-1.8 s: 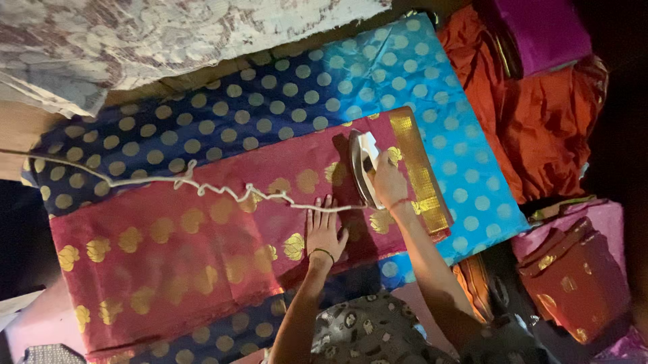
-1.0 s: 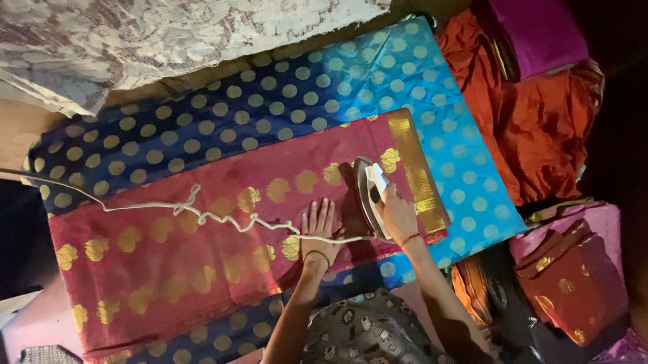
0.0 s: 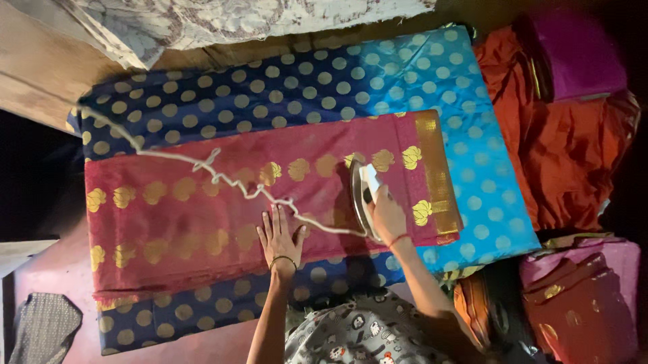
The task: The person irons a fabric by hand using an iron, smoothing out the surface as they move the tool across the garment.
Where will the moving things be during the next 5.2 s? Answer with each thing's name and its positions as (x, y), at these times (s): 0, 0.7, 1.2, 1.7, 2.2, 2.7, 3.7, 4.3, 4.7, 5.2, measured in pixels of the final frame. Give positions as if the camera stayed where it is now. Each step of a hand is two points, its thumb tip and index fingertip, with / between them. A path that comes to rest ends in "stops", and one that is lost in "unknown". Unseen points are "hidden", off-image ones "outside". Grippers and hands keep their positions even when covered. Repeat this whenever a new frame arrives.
white and steel corded iron: (367, 198) (359, 149) (354, 200) (353, 185) (348, 160) (343, 211) (327, 200) (317, 172) (316, 174) (312, 196)
left hand: (303, 227)/(277, 206) (300, 235)/(283, 208) (296, 240)/(285, 208) (295, 241)/(282, 208) (293, 239)/(278, 210) (285, 233)/(268, 208) stops
right hand: (371, 203)/(383, 187) (364, 149)/(376, 139) (363, 206)/(377, 194) (363, 187)/(374, 180) (354, 159)/(366, 150) (349, 218)/(362, 211) (332, 204)/(346, 191) (321, 170)/(332, 158) (321, 173)/(331, 165) (319, 196)/(329, 185)

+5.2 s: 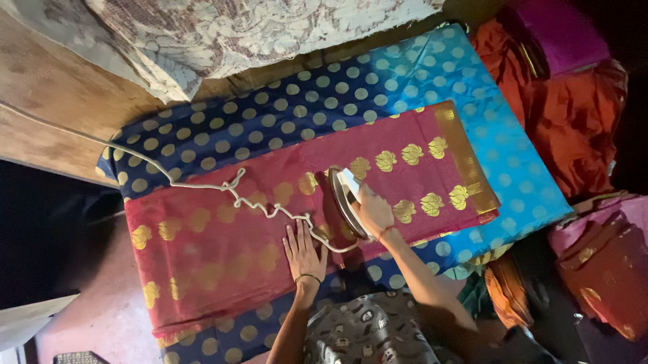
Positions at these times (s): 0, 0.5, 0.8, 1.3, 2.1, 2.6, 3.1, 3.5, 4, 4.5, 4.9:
white and steel corded iron: (349, 201) (343, 186) (347, 197) (355, 212) (324, 178) (341, 211) (339, 206) (326, 176) (334, 196) (339, 208) (325, 174)
left hand: (324, 244)/(303, 222) (326, 244)/(304, 222) (325, 244)/(304, 222) (319, 243)/(304, 222) (307, 245)/(286, 225) stops
right hand: (356, 201)/(363, 188) (344, 180)/(356, 174) (350, 191)/(363, 183) (357, 209)/(367, 204) (323, 172)/(332, 165) (342, 209)/(355, 196) (340, 204)/(351, 196) (325, 168)/(334, 160) (336, 190)/(345, 181) (342, 204)/(352, 198) (324, 165)/(333, 158)

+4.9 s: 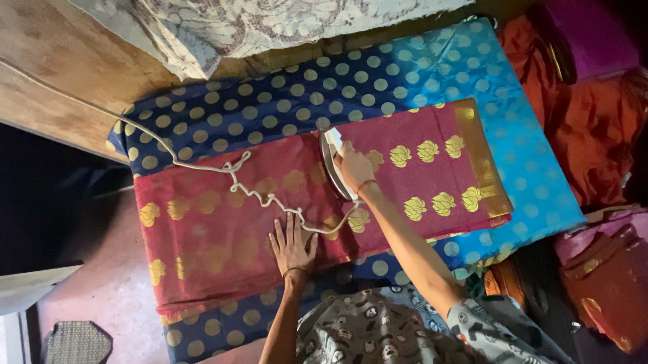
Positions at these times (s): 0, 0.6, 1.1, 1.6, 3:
white and steel corded iron: (337, 164) (347, 195) (300, 173) (222, 134) (88, 99)
left hand: (315, 236)/(295, 214) (313, 241)/(299, 216) (261, 225)/(253, 221) (176, 211)/(172, 212) (286, 223)/(267, 204)
right hand: (336, 155)/(345, 148) (350, 190)/(359, 182) (309, 169)/(318, 159) (235, 143)/(247, 134) outside

